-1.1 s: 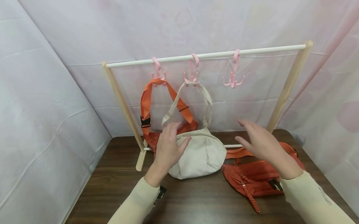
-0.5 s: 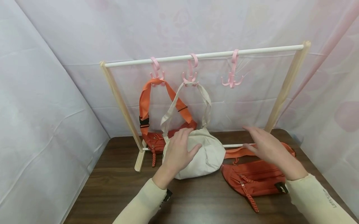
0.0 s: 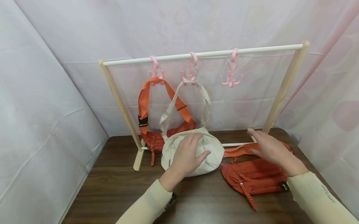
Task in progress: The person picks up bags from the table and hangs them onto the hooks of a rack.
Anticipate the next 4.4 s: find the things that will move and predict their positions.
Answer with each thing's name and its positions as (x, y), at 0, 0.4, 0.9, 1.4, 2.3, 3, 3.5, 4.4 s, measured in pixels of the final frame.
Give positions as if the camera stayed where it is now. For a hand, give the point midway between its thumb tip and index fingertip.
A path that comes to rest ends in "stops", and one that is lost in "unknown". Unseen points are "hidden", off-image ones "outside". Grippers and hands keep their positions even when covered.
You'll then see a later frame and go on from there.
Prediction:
orange waist bag: (255, 175) (255, 175) (255, 175) (255, 175) (262, 175) (264, 173) (265, 174) (267, 175)
left hand: (206, 144) (214, 148) (223, 149) (227, 150) (234, 146) (249, 144) (251, 147) (264, 139)
right hand: (249, 142) (251, 146) (252, 150) (255, 151) (266, 138) (272, 133) (280, 134) (269, 140)

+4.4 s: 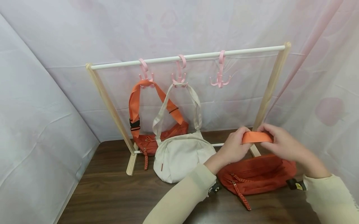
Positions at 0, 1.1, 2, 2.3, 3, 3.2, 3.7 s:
orange waist bag: (257, 174) (258, 179) (237, 169) (232, 165) (220, 151) (220, 148) (220, 145)
left hand: (254, 138) (250, 126) (227, 108) (219, 103) (207, 85) (205, 81) (204, 75)
right hand: (259, 140) (263, 126) (245, 115) (239, 110) (228, 92) (227, 87) (228, 79)

